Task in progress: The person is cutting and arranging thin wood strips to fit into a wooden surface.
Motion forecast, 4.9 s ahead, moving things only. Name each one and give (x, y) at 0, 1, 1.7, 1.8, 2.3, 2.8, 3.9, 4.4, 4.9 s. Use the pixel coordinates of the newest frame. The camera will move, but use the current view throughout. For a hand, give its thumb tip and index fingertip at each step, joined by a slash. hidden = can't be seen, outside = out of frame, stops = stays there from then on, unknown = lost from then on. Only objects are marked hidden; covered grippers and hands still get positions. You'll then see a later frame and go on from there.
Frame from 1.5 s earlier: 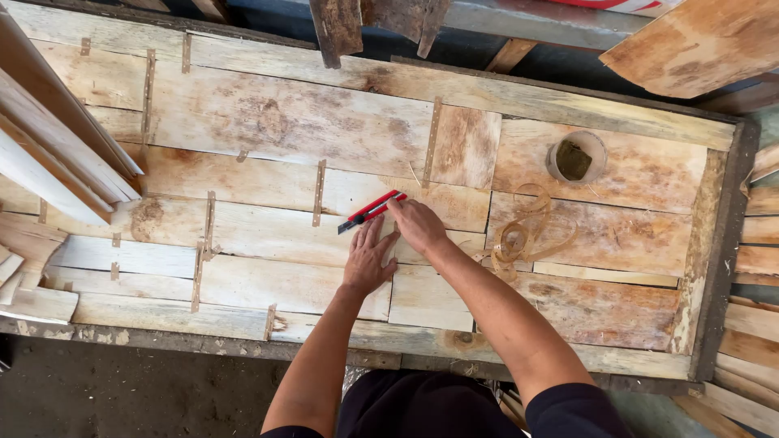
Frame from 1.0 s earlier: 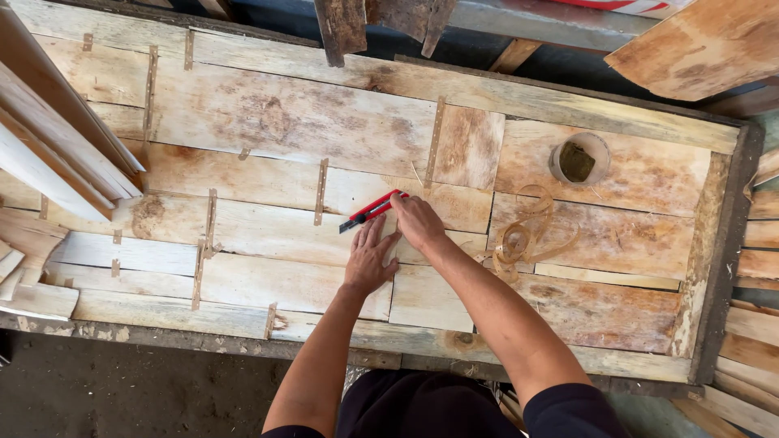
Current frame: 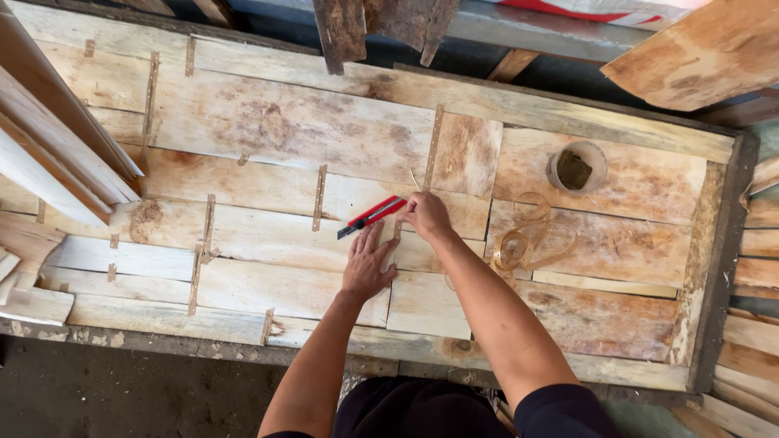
left hand: (395, 267)/(397, 239) (394, 266)/(388, 228) (392, 267)/(387, 229) (393, 266)/(387, 229) (392, 263)/(388, 235) (378, 287)/(378, 263) (402, 311)/(393, 283) (391, 306)/(389, 280) (358, 267)/(353, 256)
right hand: (395, 218)/(413, 214) (398, 230)/(410, 217) (395, 228)/(410, 217) (395, 226)/(410, 219) (394, 214)/(407, 211) (409, 291)/(408, 282) (457, 316)/(466, 296) (455, 313)/(463, 293) (414, 294)/(419, 294)

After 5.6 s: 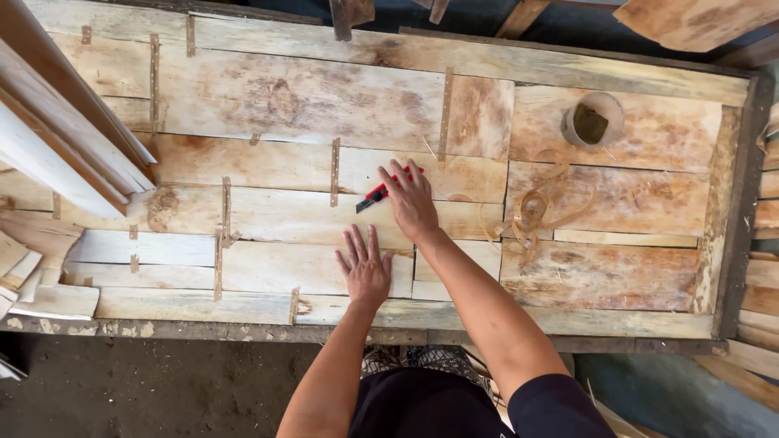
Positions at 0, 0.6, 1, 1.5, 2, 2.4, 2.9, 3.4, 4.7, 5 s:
red utility knife: (385, 190) (404, 215) (453, 280) (450, 279) (445, 277) (446, 276) (448, 277) (449, 280) (470, 303) (452, 295)
left hand: (390, 252)/(370, 226) (390, 251)/(370, 223) (404, 265)/(398, 239) (412, 272)/(403, 243) (426, 285)/(410, 246) (420, 282)/(415, 247) (411, 283)/(419, 250) (419, 285)/(419, 251) (385, 276)/(389, 245) (374, 270)/(378, 251)
right hand: (393, 193)/(382, 169) (408, 225)/(413, 216) (458, 294)/(459, 274) (455, 295)/(455, 274) (452, 293)/(450, 271) (454, 291)/(451, 271) (454, 291)/(452, 270) (454, 293)/(451, 271) (467, 306)/(466, 289) (450, 296)/(450, 282)

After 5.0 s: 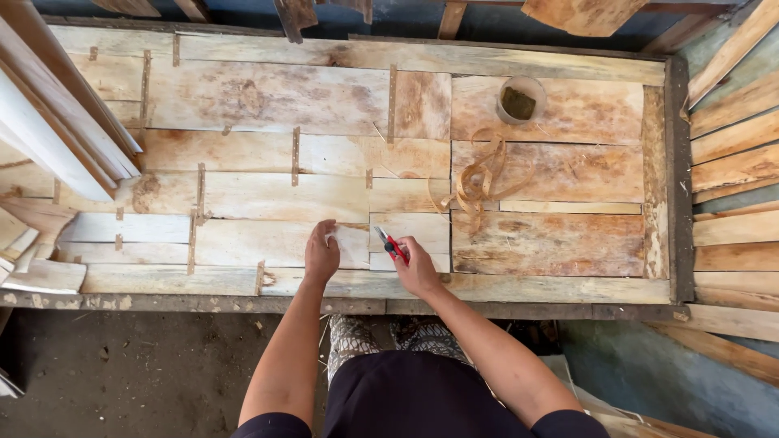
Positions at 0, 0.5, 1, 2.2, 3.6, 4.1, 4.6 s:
red utility knife: (393, 248) (329, 208) (303, 192) stops
tangled length of brown paper tape: (480, 178) (480, 178) (480, 178) (479, 195) (458, 196) (456, 200) (465, 191)
left hand: (330, 239)/(333, 221) (317, 244)/(328, 245) (322, 234)/(327, 222) (464, 252)/(457, 212) (443, 235)/(441, 232) (432, 229)/(439, 226) (438, 237)/(443, 237)
right hand: (396, 256)/(397, 243) (336, 206)/(343, 199) (359, 196)/(370, 203) (472, 224)/(493, 203) (449, 235)/(452, 233) (464, 232)/(461, 239) (459, 218)/(452, 221)

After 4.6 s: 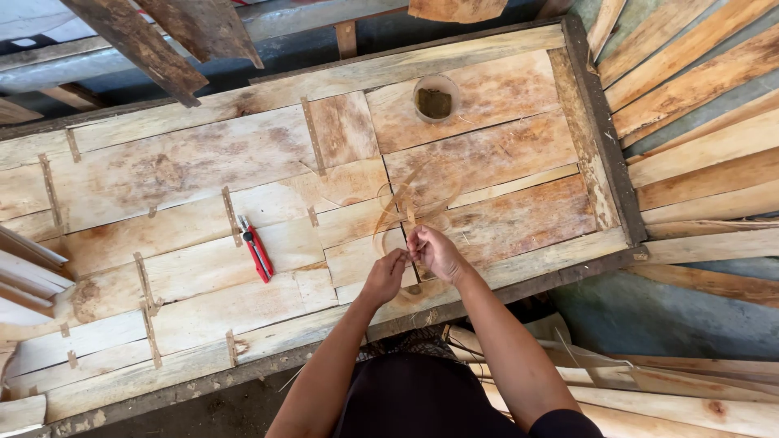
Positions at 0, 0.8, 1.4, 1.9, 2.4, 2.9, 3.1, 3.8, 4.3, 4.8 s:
plastic cup with sponge: (436, 100) (436, 100) (436, 100) (436, 100) (440, 106) (369, 152) (359, 152) stops
tangled length of brown paper tape: (420, 201) (413, 211) (453, 199) (479, 179) (496, 187) stops
straight strip of brown paper tape: (381, 243) (357, 246) (405, 240) (425, 249) (405, 238) (392, 238) (382, 256) (301, 275) (341, 253) (353, 238)
left hand: (404, 258)/(410, 256) (356, 252)/(365, 255) (399, 230)/(400, 220) (432, 212)/(437, 206) (394, 218)/(402, 212) (381, 226)/(390, 228) (369, 232)/(372, 230) (287, 254)/(291, 257) (330, 246)/(334, 245) (341, 224)/(348, 220)
right hand: (419, 234)/(412, 239) (415, 225)/(412, 219) (472, 203)/(481, 188) (484, 172)/(493, 150) (430, 135)/(432, 124) (376, 172)/(376, 164) (382, 182)/(380, 173) (338, 213)/(343, 211) (344, 288)/(339, 286) (354, 221)/(353, 224)

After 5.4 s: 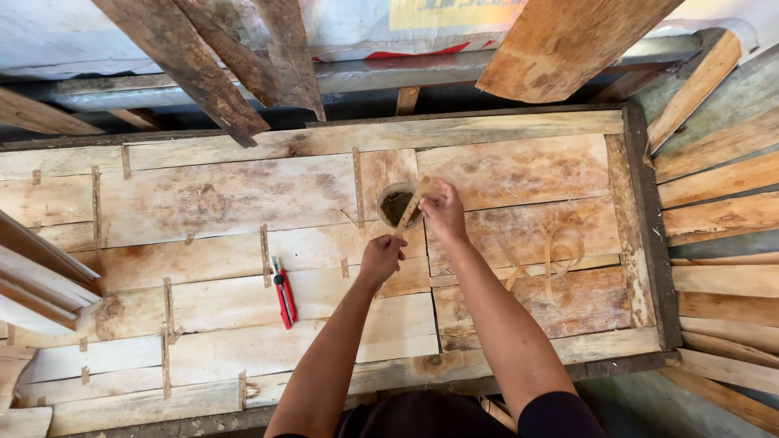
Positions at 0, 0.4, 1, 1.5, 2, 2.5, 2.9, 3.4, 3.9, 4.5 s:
straight strip of brown paper tape: (408, 212) (401, 200) (409, 193) (398, 212) (389, 248) (385, 260) (386, 263) (380, 262) (378, 272) (392, 292)
left hand: (400, 237)/(406, 247) (396, 221)/(401, 242) (399, 217)/(400, 242) (392, 234)/(395, 261) (381, 276)/(387, 304) (374, 297)/(378, 325) (372, 299)/(377, 326) (372, 302)/(380, 326) (369, 305)/(377, 329) (377, 332)/(378, 336)
right hand: (420, 201)/(430, 183) (399, 209)/(419, 203) (395, 212)/(421, 200) (397, 210)/(423, 201) (402, 204)/(423, 199) (405, 201)/(422, 201) (408, 199)/(421, 199) (405, 202)/(418, 185) (402, 201)/(409, 195) (421, 212)/(425, 213)

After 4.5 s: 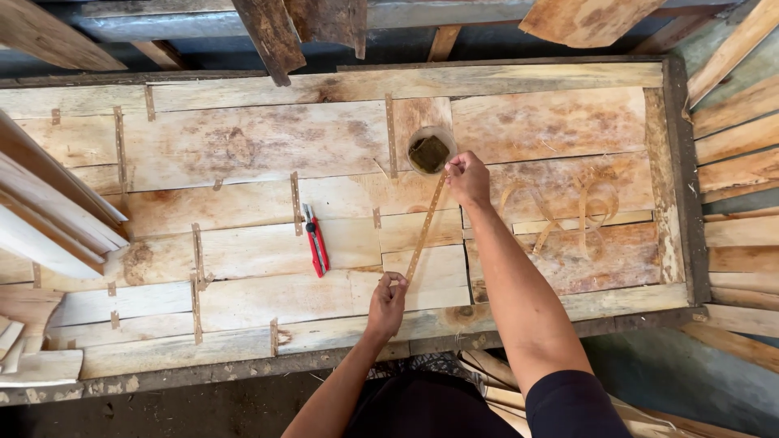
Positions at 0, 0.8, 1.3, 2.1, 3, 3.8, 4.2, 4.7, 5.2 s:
straight strip of brown paper tape: (421, 240) (407, 316) (395, 312) stops
left hand: (404, 280)/(404, 285) (409, 350)/(405, 353) (396, 346)/(394, 351) (395, 344)/(392, 347) (396, 344)/(393, 349) (376, 278)/(374, 249) stops
right hand: (449, 163)/(452, 164) (394, 224)/(398, 224) (381, 226)/(388, 224) (382, 227)/(387, 227) (382, 224)/(396, 221) (393, 224)/(397, 219) (389, 226)/(396, 221) (381, 228)/(395, 219) (384, 235)/(396, 220)

